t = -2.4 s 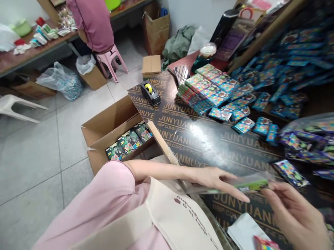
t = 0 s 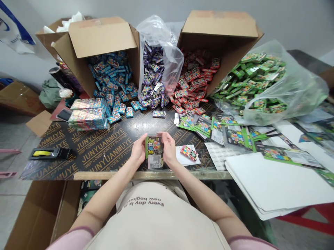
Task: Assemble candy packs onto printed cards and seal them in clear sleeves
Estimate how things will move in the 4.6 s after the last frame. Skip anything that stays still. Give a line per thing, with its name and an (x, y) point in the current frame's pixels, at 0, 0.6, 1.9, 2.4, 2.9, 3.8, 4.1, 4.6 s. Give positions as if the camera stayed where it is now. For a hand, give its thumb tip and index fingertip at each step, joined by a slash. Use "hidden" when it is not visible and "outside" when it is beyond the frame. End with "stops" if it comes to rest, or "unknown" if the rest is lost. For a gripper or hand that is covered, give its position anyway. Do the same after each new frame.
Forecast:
green and black printed card in clear sleeve: (154, 152) (155, 156) (129, 155) (127, 153) (126, 155) (131, 150) (130, 144) (131, 146)
blue candy pack: (129, 112) (129, 112) (128, 111) (128, 134) (153, 138) (148, 149) hidden hidden
purple candy pack: (159, 114) (159, 114) (159, 114) (159, 114) (159, 114) (159, 114) (159, 114) (153, 120)
left hand: (147, 136)/(149, 138) (153, 142)/(151, 142) (111, 149)/(107, 142) (131, 135)/(131, 137) (139, 163)/(144, 142) (140, 159)/(139, 134) (141, 152)/(135, 129) (144, 148)/(141, 133)
right hand: (161, 133)/(158, 135) (162, 141)/(160, 139) (122, 125)/(118, 115) (128, 130)/(127, 126) (153, 146)/(154, 130) (149, 158)/(149, 134) (147, 145)/(144, 133) (154, 123)/(153, 116)

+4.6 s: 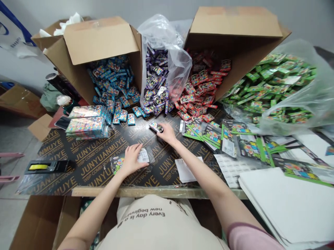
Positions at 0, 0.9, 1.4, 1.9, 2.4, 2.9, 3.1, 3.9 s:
green and black printed card in clear sleeve: (133, 160) (131, 161) (132, 159) (131, 164) (130, 164) (129, 165) stops
purple candy pack: (156, 128) (157, 151) (149, 154) hidden hidden hidden hidden hidden
red candy pack: hidden hidden hidden hidden (183, 105) (159, 141) (151, 145) (159, 147)
small bunch of red candy packs: hidden hidden hidden hidden (180, 107) (164, 137) (158, 141) (155, 136)
left hand: (147, 162)/(144, 144) (144, 169)/(142, 145) (141, 166)/(137, 142) (139, 168)/(140, 150) (140, 168)/(140, 152) (144, 162)/(141, 148) (152, 146)/(146, 142) (146, 162)/(140, 143)
right hand: (158, 132)/(157, 124) (159, 158)/(157, 143) (152, 161)/(154, 141) (174, 118)/(184, 99) (182, 111)/(183, 101) (162, 141)/(163, 134) (155, 148)/(156, 137) (156, 154)/(162, 138)

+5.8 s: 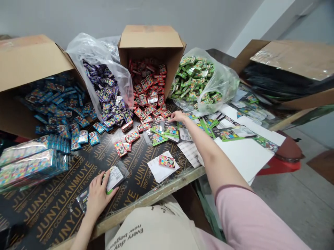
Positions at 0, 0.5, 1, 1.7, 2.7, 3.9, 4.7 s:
green and black printed card in clear sleeve: (103, 186) (103, 187) (102, 187) (92, 205) (106, 189) (119, 193) (125, 192)
left hand: (115, 186)/(110, 171) (115, 186)/(109, 171) (115, 186)/(110, 172) (102, 172)/(105, 168) (111, 188)/(105, 169) (113, 172)/(111, 168) (116, 178)/(121, 176)

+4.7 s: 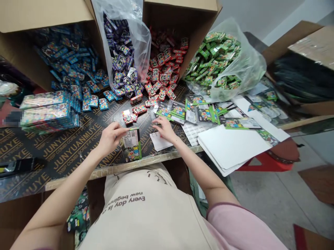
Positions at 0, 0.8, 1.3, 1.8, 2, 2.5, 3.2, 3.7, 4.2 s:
green and black printed card in clear sleeve: (131, 144) (129, 145) (127, 146) (112, 144) (101, 147) (106, 143) (115, 148) (116, 149) (112, 151)
left hand: (125, 132)/(129, 132) (125, 131)/(128, 131) (129, 132)/(124, 135) (103, 136)/(102, 134) (114, 148)/(119, 136) (110, 130)/(110, 123) (115, 133)/(115, 131) (113, 139)/(116, 139) (112, 136)/(111, 136)
right hand: (150, 127)/(149, 125) (149, 127)/(152, 127) (123, 130)/(129, 129) (150, 126)/(149, 124) (155, 133)/(155, 133) (157, 128)/(157, 130) (120, 128)/(124, 121) (124, 127)/(126, 125) (110, 131)/(109, 124)

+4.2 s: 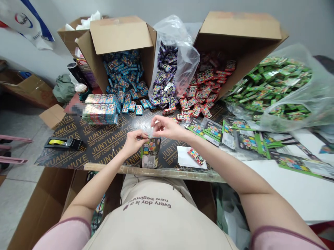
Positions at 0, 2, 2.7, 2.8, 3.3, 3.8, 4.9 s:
green and black printed card in clear sleeve: (151, 153) (101, 131) stops
green and black printed card in clear sleeve: (195, 127) (195, 130) (170, 137) (166, 134) (157, 144) (155, 146) (152, 143)
left hand: (149, 139)/(148, 140) (128, 138)/(128, 134) (179, 149)/(167, 121) (171, 144)/(168, 127) (161, 150)/(166, 141) (156, 143)/(159, 141) (153, 146)/(158, 142)
right hand: (153, 135)/(153, 128) (199, 132)/(209, 122) (186, 126)/(177, 135) (183, 126)/(173, 128) (162, 144)/(165, 138) (163, 132)/(166, 116) (156, 135)/(161, 132)

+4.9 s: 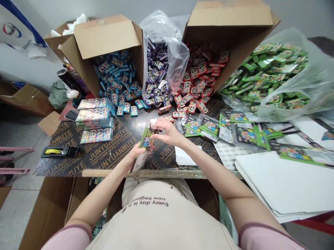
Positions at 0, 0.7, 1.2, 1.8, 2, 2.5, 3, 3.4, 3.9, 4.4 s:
green and black printed card in clear sleeve: (144, 146) (144, 145) (144, 137) (149, 142) (152, 145) (152, 146) (152, 149) (150, 152) stops
left hand: (145, 149)/(152, 143) (143, 142)/(146, 142) (142, 138)/(141, 137) (146, 142)/(145, 142) (149, 146)/(148, 143) (148, 141)/(148, 136) (140, 132)/(145, 136) (145, 135)/(147, 135) (149, 141)/(149, 138) (150, 140)/(149, 140)
right hand: (148, 137)/(153, 133) (146, 137)/(143, 130) (146, 146)/(146, 140) (153, 149)/(152, 145) (154, 140)/(154, 134) (154, 140)/(154, 135) (163, 130)/(153, 133) (158, 138)/(155, 135) (162, 139)/(158, 137) (156, 140)/(155, 141)

